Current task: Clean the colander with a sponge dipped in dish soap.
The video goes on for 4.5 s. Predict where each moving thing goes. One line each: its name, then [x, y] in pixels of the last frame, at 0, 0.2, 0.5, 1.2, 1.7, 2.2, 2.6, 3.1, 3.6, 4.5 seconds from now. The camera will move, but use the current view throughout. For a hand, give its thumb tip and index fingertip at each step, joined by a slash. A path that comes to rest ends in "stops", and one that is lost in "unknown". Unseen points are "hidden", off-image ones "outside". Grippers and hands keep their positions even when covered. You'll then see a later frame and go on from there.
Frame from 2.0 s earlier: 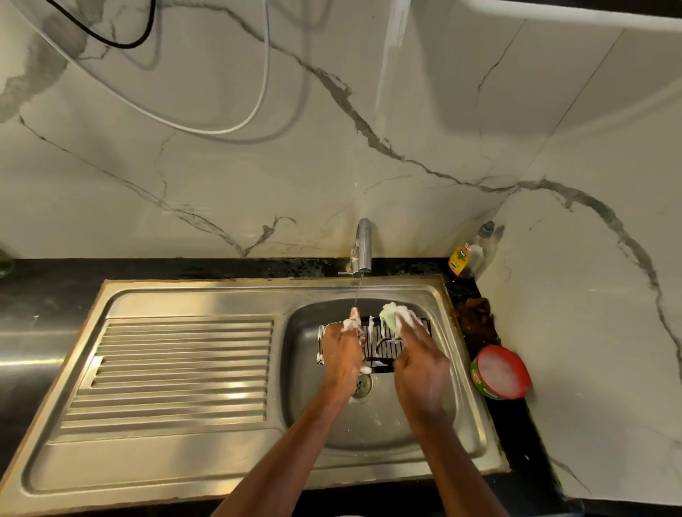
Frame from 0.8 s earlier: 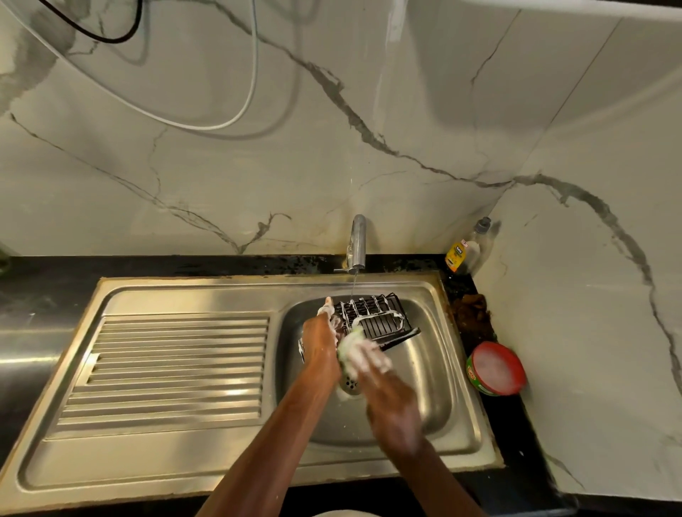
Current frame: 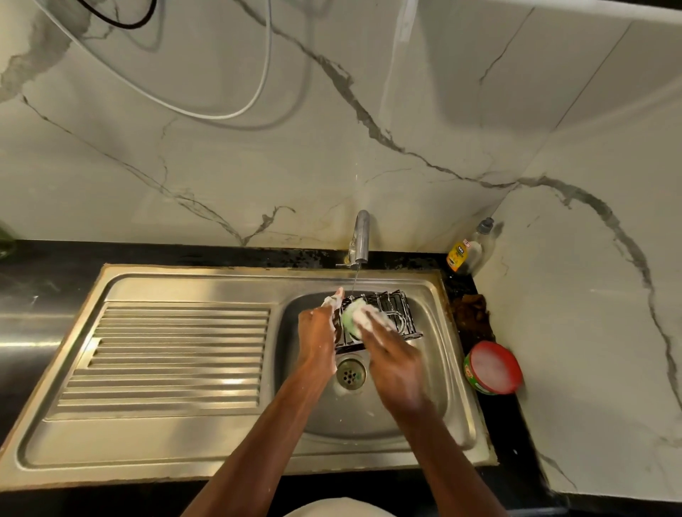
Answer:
black wire basket (colander): [373, 317] [355, 327] [355, 327] [358, 318] [355, 318] [361, 323] [367, 321] [355, 323] [353, 325] [362, 354]
green soapy sponge: [357, 318] [386, 304] [391, 306] [360, 339] [406, 296] [364, 298] [352, 305] [433, 313] [413, 307] [389, 331]
left hand: [341, 298]/[341, 306] [343, 306]/[349, 319] [335, 310]/[339, 319] [324, 300]/[330, 302] [327, 298]/[330, 303] [323, 299]/[333, 309] [329, 298]/[341, 313] [322, 300]/[328, 305] [324, 292]/[326, 300] [362, 333]/[325, 328]
right hand: [391, 329]/[371, 312] [388, 334]/[373, 307] [405, 327]/[390, 302] [388, 364]/[367, 348] [419, 328]/[417, 295] [380, 335]/[365, 309] [383, 331]/[372, 301] [442, 339]/[438, 313] [415, 327]/[407, 299] [403, 336]/[399, 313]

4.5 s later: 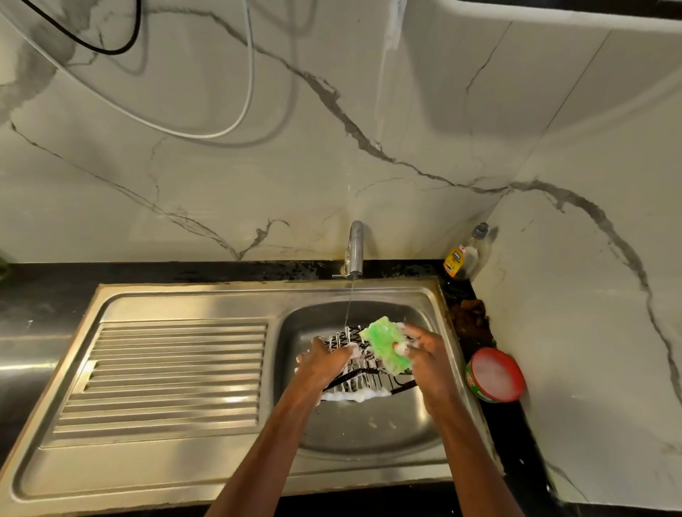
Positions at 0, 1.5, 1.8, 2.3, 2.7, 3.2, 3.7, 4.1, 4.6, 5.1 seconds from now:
black wire basket (colander): [360, 368] [376, 345] [372, 343] [361, 345] [360, 347] [361, 349] [367, 349] [355, 338] [358, 338] [352, 358]
green soapy sponge: [386, 343] [351, 339] [344, 348] [378, 338] [389, 334] [371, 326] [345, 337] [329, 357] [353, 349] [372, 341]
left hand: [359, 347]/[322, 342] [343, 328]/[327, 336] [342, 322]/[315, 332] [341, 325]/[321, 338] [335, 333]/[321, 342] [335, 340]/[325, 345] [328, 349]/[321, 347] [316, 336]/[310, 336] [313, 336]/[315, 342] [297, 358]/[302, 354]
right hand: [400, 348]/[396, 325] [381, 377]/[362, 348] [377, 377]/[356, 348] [400, 362]/[382, 333] [399, 361]/[391, 329] [379, 357]/[374, 323] [367, 375]/[345, 350] [361, 378]/[340, 359] [377, 372]/[355, 357] [399, 362]/[383, 336]

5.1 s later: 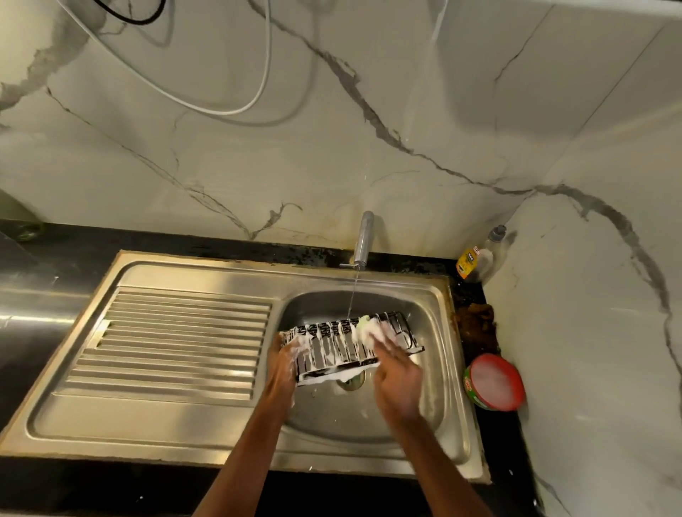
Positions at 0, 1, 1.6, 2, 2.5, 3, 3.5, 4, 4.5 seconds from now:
black wire basket (colander): [347, 346] [328, 337] [318, 332] [318, 335] [316, 329] [317, 335] [327, 332] [309, 340] [303, 333]
green soapy sponge: [369, 332] [387, 324] [343, 322] [364, 328] [326, 328] [325, 307] [304, 317] [313, 321] [332, 323]
left hand: [293, 339]/[299, 336] [286, 321]/[292, 321] [270, 323]/[281, 326] [278, 315]/[283, 323] [274, 319]/[282, 325] [280, 319]/[289, 327] [284, 321]/[282, 325] [283, 326]/[277, 321] [256, 319]/[263, 323]
right hand: [394, 356]/[380, 328] [390, 356]/[383, 327] [342, 349]/[331, 332] [367, 349]/[354, 329] [331, 352]/[318, 330] [330, 329]/[321, 308] [316, 342]/[300, 316] [349, 340]/[329, 317] [359, 341]/[337, 325]

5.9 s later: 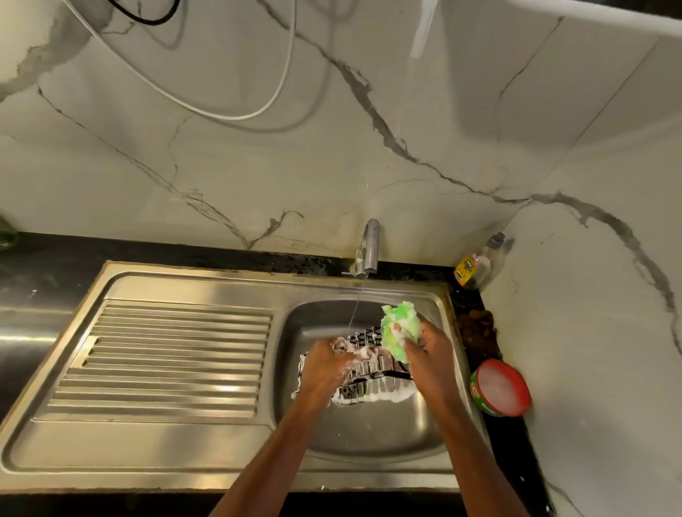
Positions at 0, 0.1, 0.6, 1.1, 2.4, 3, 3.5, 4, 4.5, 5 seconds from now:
black wire basket (colander): [362, 371] [364, 368] [352, 351] [350, 345] [346, 349] [347, 352] [343, 340] [335, 334] [319, 325] [313, 321]
green soapy sponge: [400, 329] [415, 323] [395, 345] [394, 327] [376, 333] [360, 326] [367, 334] [355, 317] [351, 329] [280, 359]
left hand: [364, 360]/[353, 349] [362, 356]/[346, 342] [356, 340]/[336, 336] [342, 339]/[333, 342] [344, 351]/[327, 345] [339, 353]/[328, 344] [325, 338]/[319, 328] [305, 332]/[306, 337] [278, 320]/[286, 326] [262, 322]/[269, 335]
right hand: [400, 332]/[398, 318] [417, 333]/[416, 315] [416, 360]/[402, 341] [402, 356]/[390, 321] [399, 353]/[384, 332] [384, 354]/[372, 331] [401, 345]/[391, 326] [369, 341]/[366, 313] [366, 342]/[348, 324] [322, 368]/[294, 349]

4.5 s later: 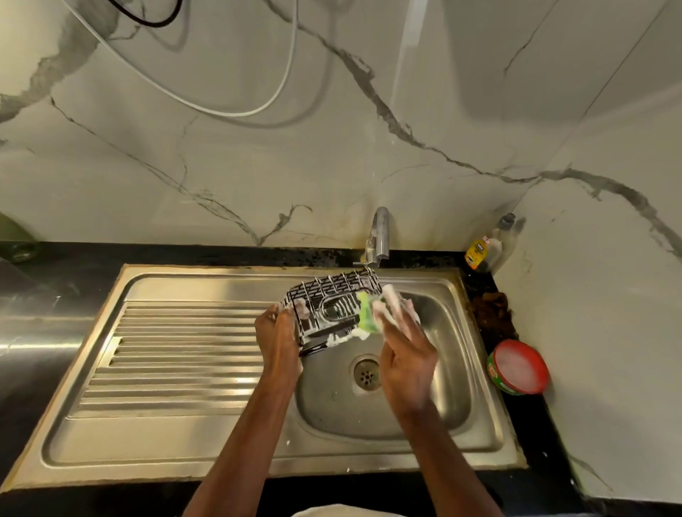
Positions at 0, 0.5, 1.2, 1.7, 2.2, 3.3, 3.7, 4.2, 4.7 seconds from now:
black wire basket (colander): [336, 311] [330, 308] [340, 311] [333, 342] [345, 368] [357, 364] [361, 342] [359, 339] [366, 335]
green soapy sponge: [369, 312] [301, 345] [309, 332] [343, 321] [371, 327] [401, 335] [393, 321] [392, 290] [345, 305]
left hand: [296, 309]/[303, 314] [280, 312]/[288, 324] [291, 316]/[301, 318] [305, 336]/[310, 332] [320, 347]/[323, 339] [322, 293]/[327, 299] [336, 311]/[337, 319] [315, 302]/[321, 314] [311, 311]/[319, 324]
right hand: [384, 324]/[366, 307] [343, 350]/[314, 334] [357, 343]/[329, 320] [371, 335]/[349, 312] [388, 338]/[374, 316] [404, 348]/[397, 331] [389, 330]/[391, 311] [402, 309]/[403, 278] [363, 329]/[353, 306]

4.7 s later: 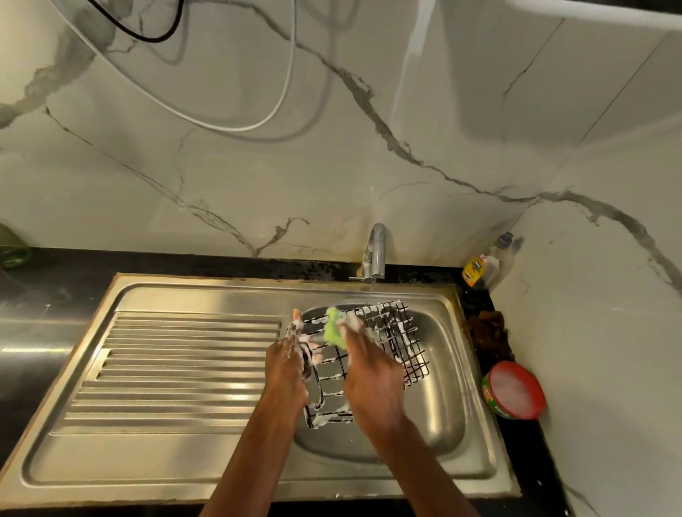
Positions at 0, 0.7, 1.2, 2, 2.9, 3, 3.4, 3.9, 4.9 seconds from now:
black wire basket (colander): [359, 357] [354, 367] [347, 369] [344, 371] [352, 354] [344, 361] [337, 366] [332, 363] [340, 351]
green soapy sponge: [338, 327] [342, 337] [356, 337] [362, 345] [339, 365] [375, 342] [372, 345] [321, 348] [340, 367]
left hand: [303, 331]/[311, 345] [298, 340]/[308, 351] [290, 343]/[300, 352] [290, 345]/[300, 355] [289, 333]/[297, 345] [291, 335]/[299, 345] [282, 337]/[293, 348] [276, 328]/[287, 353] [275, 326]/[288, 345]
right hand: [356, 352]/[346, 329] [360, 362]/[343, 343] [378, 351]/[360, 338] [375, 362]/[365, 334] [374, 376]/[355, 360] [396, 356]/[382, 341] [389, 356]/[377, 337] [349, 357]/[331, 339] [360, 384]/[343, 367]

